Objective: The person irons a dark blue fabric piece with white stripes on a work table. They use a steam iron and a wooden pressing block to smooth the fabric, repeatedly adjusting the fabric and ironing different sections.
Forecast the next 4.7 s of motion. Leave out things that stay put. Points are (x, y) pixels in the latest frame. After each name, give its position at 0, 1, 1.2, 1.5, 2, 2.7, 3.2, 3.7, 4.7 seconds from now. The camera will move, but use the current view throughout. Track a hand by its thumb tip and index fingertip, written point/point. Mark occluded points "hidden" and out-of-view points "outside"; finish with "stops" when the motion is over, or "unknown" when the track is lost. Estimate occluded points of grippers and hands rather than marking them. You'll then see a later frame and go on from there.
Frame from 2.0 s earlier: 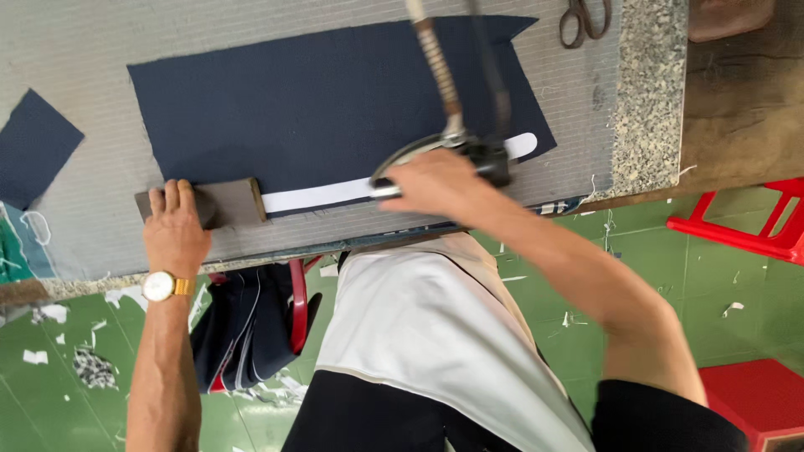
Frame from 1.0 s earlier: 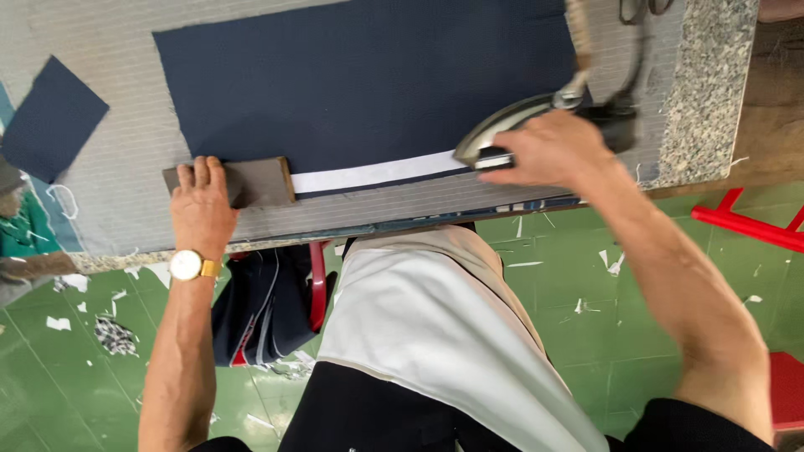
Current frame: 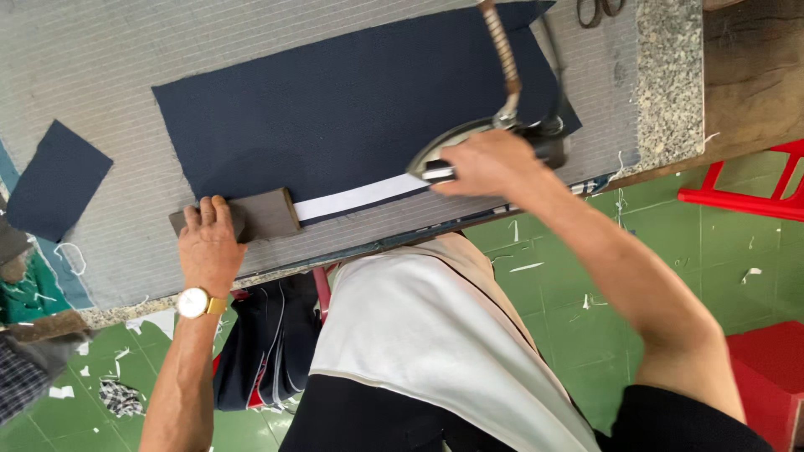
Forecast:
steam iron: (490, 151) (559, 114) (479, 153) (381, 191) (376, 195) (603, 110) (587, 112) (399, 187) (600, 116)
right hand: (440, 189)/(457, 177) (504, 166)/(524, 130) (419, 200)/(442, 175) (320, 231)/(342, 211) (319, 238)/(340, 218) (540, 148)/(573, 131) (533, 160)/(549, 130) (337, 236)/(355, 214) (542, 152)/(563, 141)

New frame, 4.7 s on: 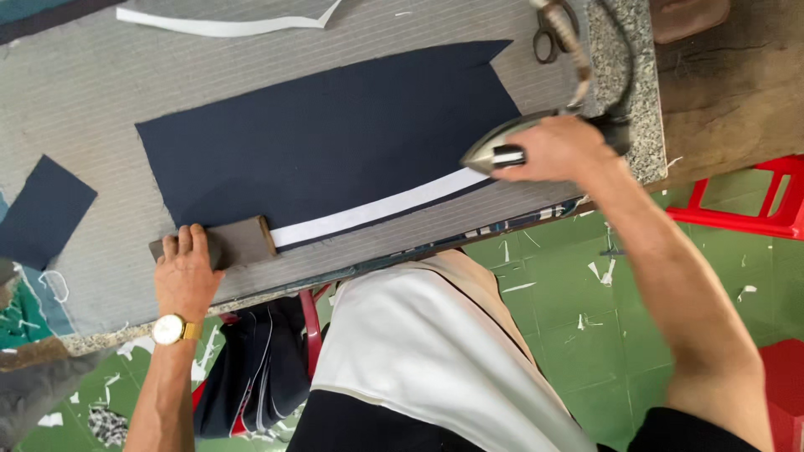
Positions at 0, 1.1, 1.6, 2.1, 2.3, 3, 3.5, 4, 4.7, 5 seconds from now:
steam iron: (548, 143) (386, 209) (249, 237) (366, 214) (462, 185) (490, 170) (262, 241) (238, 242) (490, 182) (552, 162)
wooden pressing block: (214, 247) (379, 103) stops
left hand: (219, 276)/(194, 228) (154, 232)/(133, 218) (147, 245)/(138, 227) (163, 244)/(142, 229) (169, 243)/(144, 227) (170, 246)/(141, 231) (143, 251)/(137, 232) (149, 249)/(140, 232) (160, 252)/(143, 234) (160, 250)/(143, 233)
right hand: (495, 177)/(517, 166) (326, 249)/(348, 227) (198, 290)/(224, 262) (311, 256)/(333, 241) (406, 214)/(428, 201) (439, 206)/(463, 172) (207, 290)/(230, 263) (181, 290)/(210, 265) (431, 211)/(458, 194) (508, 182)/(528, 169)

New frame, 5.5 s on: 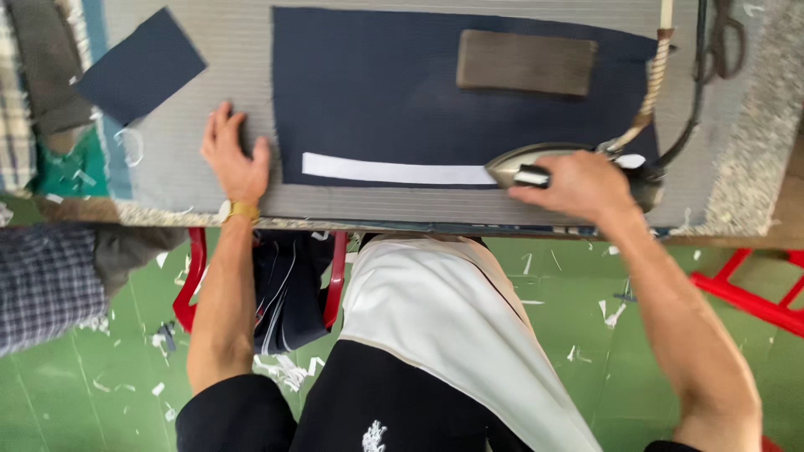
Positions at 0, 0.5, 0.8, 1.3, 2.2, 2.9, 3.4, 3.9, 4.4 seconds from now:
steam iron: (575, 175) (376, 172) (386, 180) (575, 186) (532, 179) (320, 151) (318, 149) (443, 166) (678, 162)
left hand: (262, 142)/(245, 117) (264, 135)/(243, 112) (274, 139)/(243, 111) (289, 141)/(245, 115) (278, 135)/(244, 113) (240, 106)/(224, 134) (248, 102)/(233, 132) (269, 113)/(248, 129) (258, 113)/(239, 130)
right hand: (510, 193)/(541, 180) (310, 195)/(345, 177) (319, 197)/(350, 181) (531, 180)/(553, 181) (478, 195)/(504, 183) (255, 178)/(287, 168) (251, 179)/(285, 158) (378, 190)/(401, 177) (618, 171)/(636, 154)

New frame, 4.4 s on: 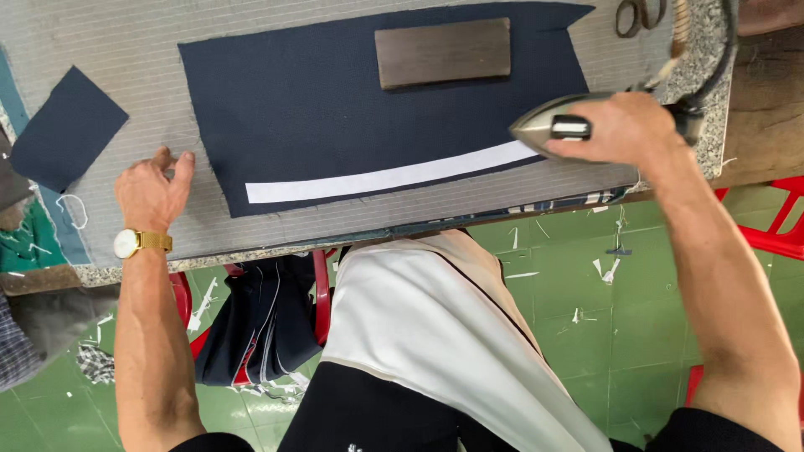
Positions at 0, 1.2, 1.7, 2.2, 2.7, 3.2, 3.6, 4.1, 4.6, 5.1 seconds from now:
steam iron: (605, 127) (260, 186) (268, 188) (452, 169) (623, 131) (617, 130) (501, 164) (389, 196) (513, 167) (644, 136)
wooden pressing block: (443, 54) (443, 54) (443, 54) (443, 54) (448, 53) (427, 171) (302, 197) (250, 199) stops
left hand: (187, 155)/(174, 175) (178, 151)/(172, 169) (179, 144)/(174, 175) (371, 104)/(344, 66) (455, 93)/(452, 23) (433, 196)/(432, 144) (307, 223)/(297, 171) (260, 225)/(236, 184) (361, 219)/(344, 189) (408, 154)/(391, 130)
right hand: (549, 146)/(567, 125) (202, 230)/(226, 203) (206, 227)/(238, 208) (386, 199)/(395, 176) (561, 147)/(579, 139) (556, 146)/(573, 132) (432, 195)/(456, 183) (324, 230)/(349, 213) (452, 188)/(469, 190) (579, 144)/(601, 139)

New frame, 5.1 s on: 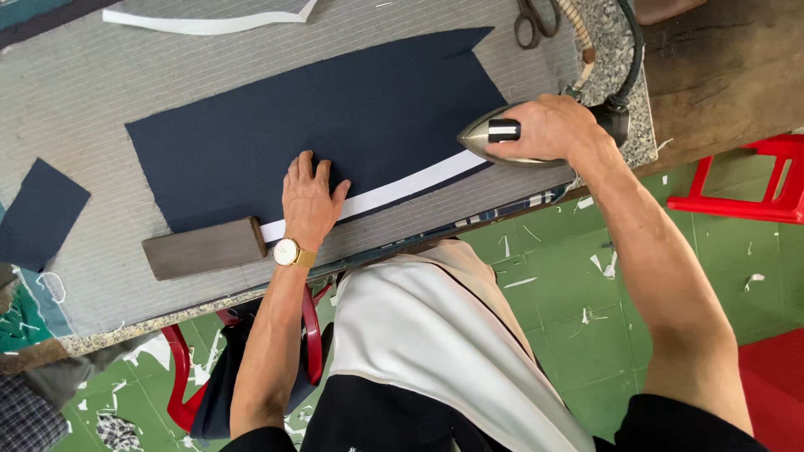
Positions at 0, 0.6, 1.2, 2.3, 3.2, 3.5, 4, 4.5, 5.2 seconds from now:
steam iron: (543, 132) (486, 152) (334, 210) (525, 131) (366, 192) (321, 214) (391, 189) (550, 114) (408, 178)
left hand: (346, 182)/(326, 163) (343, 187)/(326, 165) (220, 177)/(209, 166) (239, 161)/(210, 169) (238, 160)/(209, 164) (237, 160)/(210, 163) (241, 163)/(208, 165) stops
right hand: (485, 149)/(510, 140) (431, 185)/(455, 174) (277, 254)/(299, 235) (471, 158)/(501, 151) (302, 240)/(332, 224) (260, 257)/(286, 239) (336, 219)/(355, 212) (497, 142)/(517, 128) (349, 221)/(376, 199)

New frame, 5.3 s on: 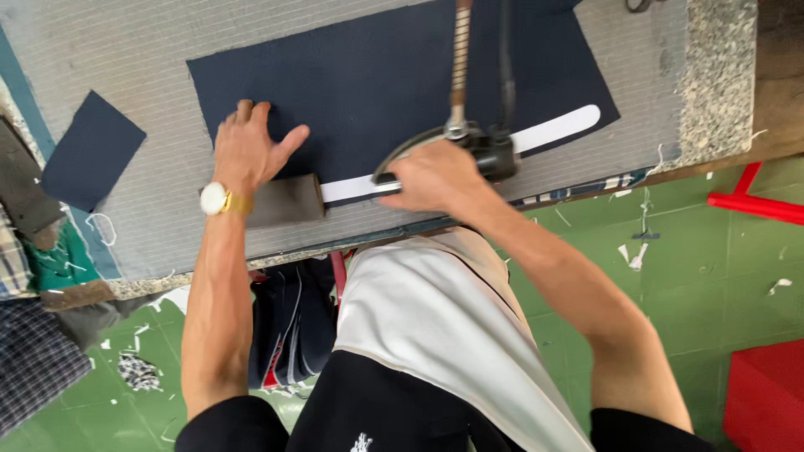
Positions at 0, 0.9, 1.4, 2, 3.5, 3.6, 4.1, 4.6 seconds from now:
steam iron: (448, 162) (551, 140) (636, 112) (624, 115) (554, 144) (600, 129) (681, 99) (561, 138)
wooden pressing block: (264, 202) (340, 187) (451, 161) (443, 165) (269, 205) stops
left hand: (306, 132)/(267, 108) (355, 219)/(335, 167) (452, 189)/(448, 131) (445, 188)/(436, 137) (427, 240)/(423, 228) (439, 236)/(436, 223) (458, 228)/(447, 216) (455, 240)/(443, 222)
right hand: (379, 201)/(403, 184) (491, 170)/(512, 165) (571, 145)/(597, 141) (564, 151)/(582, 125) (492, 181)/(505, 169) (539, 165)/(552, 154) (618, 134)/(645, 120) (498, 189)/(499, 151)

